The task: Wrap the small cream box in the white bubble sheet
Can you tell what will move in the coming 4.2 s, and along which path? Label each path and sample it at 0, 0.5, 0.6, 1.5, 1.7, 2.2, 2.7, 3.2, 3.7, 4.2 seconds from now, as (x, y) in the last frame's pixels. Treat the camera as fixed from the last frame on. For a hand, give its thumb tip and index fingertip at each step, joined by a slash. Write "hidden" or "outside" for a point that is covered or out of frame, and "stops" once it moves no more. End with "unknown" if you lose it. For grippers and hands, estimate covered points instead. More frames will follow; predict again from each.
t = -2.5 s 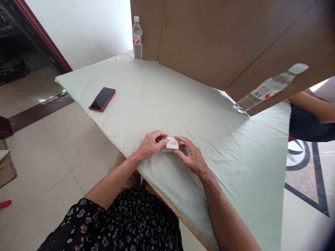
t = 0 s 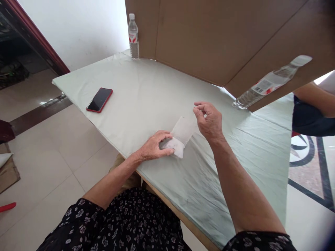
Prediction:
small cream box: (172, 146) (171, 144) (171, 144) (171, 147) (171, 147) (171, 147) (172, 147) (206, 145) (225, 153) (226, 153)
white bubble wrap sheet: (179, 137) (180, 136) (179, 136) (184, 140) (180, 138) (176, 140) (178, 145) (178, 145) (177, 146) (175, 144)
left hand: (173, 151)/(174, 137) (173, 150)/(175, 140) (173, 150)/(175, 140) (158, 138)/(159, 139) (158, 138)/(160, 137) (153, 134)/(156, 132) (157, 139)/(161, 135) (155, 138)/(160, 137) (155, 139)/(162, 132) (154, 138)/(161, 131)
right hand: (196, 110)/(193, 113) (194, 121)/(196, 121) (183, 132)/(186, 134) (200, 144)/(201, 147) (189, 141)/(188, 136) (178, 165)/(173, 163) (172, 152)/(172, 140) (205, 150)/(211, 138) (227, 157)/(229, 146) (180, 149)/(180, 141)

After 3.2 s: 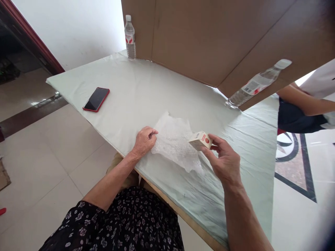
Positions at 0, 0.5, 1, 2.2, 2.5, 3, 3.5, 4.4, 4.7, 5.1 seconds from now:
small cream box: (200, 142) (218, 149) (219, 149) (219, 149) (219, 149) (219, 149) (219, 149) (218, 149) (218, 147) (180, 140)
left hand: (152, 136)/(157, 135) (152, 137)/(159, 130) (151, 136)/(158, 130) (166, 134)/(168, 126) (157, 131)/(158, 124) (157, 154)/(161, 136) (155, 155)/(161, 138) (157, 153)/(162, 141) stops
right hand: (200, 146)/(205, 135) (220, 153)/(222, 142) (176, 147)/(176, 138) (173, 147)/(177, 137) (174, 147)/(177, 137) (179, 145)/(183, 136) (178, 164)/(177, 144) (210, 150)/(213, 139) (214, 148)/(217, 138) (180, 143)/(177, 132)

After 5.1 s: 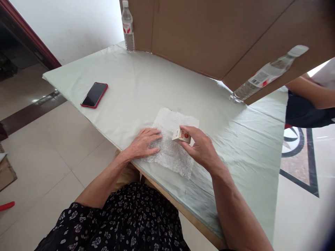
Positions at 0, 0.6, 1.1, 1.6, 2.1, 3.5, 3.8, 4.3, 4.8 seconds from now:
small cream box: (182, 136) (176, 138) (173, 139) (174, 139) (175, 137) stops
right hand: (182, 140)/(178, 128) (179, 143)/(176, 130) (176, 145)/(173, 132) (177, 144)/(174, 133) (177, 142)/(176, 130) stops

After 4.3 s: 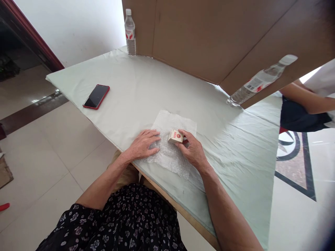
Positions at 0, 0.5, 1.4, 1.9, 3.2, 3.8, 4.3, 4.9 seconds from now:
white bubble wrap sheet: (172, 143) (172, 143) (172, 143) (173, 140) (177, 135) (177, 132) stops
left hand: (157, 148)/(161, 140) (157, 148)/(161, 140) (157, 152)/(161, 143) (157, 144)/(160, 146) (171, 134)/(166, 135) (168, 132)/(163, 133) (158, 131)/(149, 126) (160, 131)/(151, 133)
right hand: (177, 142)/(177, 130) (177, 142)/(177, 130) (174, 143)/(173, 131) (171, 157)/(174, 145) (183, 137)/(183, 141) (173, 145)/(171, 139) (171, 143)/(169, 135) (171, 144)/(168, 136)

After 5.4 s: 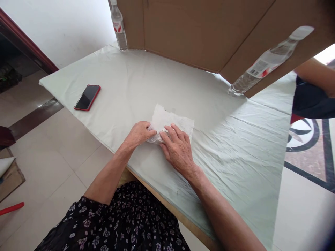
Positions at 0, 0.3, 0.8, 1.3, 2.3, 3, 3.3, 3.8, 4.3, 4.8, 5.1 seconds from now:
white bubble wrap sheet: (170, 128) (172, 128) (173, 129) (174, 129) (176, 134) (176, 134) (175, 132) (171, 130) stops
left hand: (155, 132)/(149, 134) (155, 131)/(152, 131) (157, 133)/(162, 135) (159, 137)/(167, 138) (166, 141)/(168, 141) (166, 141)/(167, 141) (166, 141)/(168, 142) (166, 142)/(171, 128) (167, 140)/(170, 129) (166, 139)/(173, 126) (167, 139)/(171, 135)
right hand: (163, 142)/(160, 134) (163, 142)/(159, 134) (164, 144)/(160, 135) (169, 142)/(164, 133) (186, 145)/(190, 144) (179, 140)/(191, 128) (175, 137)/(186, 124) (168, 140)/(176, 125) (177, 138)/(178, 122) (174, 132)/(172, 120) (177, 126)/(181, 119)

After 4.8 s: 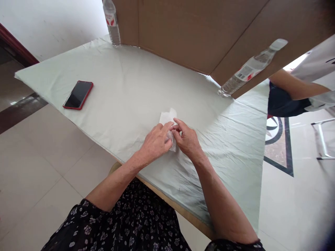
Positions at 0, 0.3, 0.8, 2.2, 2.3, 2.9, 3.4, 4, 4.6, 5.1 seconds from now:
small cream box: hidden hidden hidden (166, 147) (165, 145) (165, 144) (164, 143) (162, 139) (165, 136) (163, 134)
white bubble wrap sheet: (168, 128) (168, 128) (169, 127) (166, 142) (166, 141) (166, 140) (164, 142) (162, 139) (165, 136) (162, 134)
left hand: (167, 138)/(172, 124) (167, 138)/(171, 134) (167, 138)/(170, 133) (165, 137)/(160, 140) (167, 138)/(163, 137) (168, 139)/(170, 129) (167, 134)/(167, 131) (162, 129)/(165, 132) (160, 135)/(160, 120) (154, 141)/(155, 117)
right hand: (173, 130)/(171, 119) (176, 125)/(179, 118) (166, 119)/(169, 121) (171, 138)/(168, 141) (172, 137)/(167, 140) (169, 125)/(167, 126) (170, 136)/(164, 135) (167, 142)/(162, 136) (163, 142)/(168, 124) (164, 146)/(174, 123)

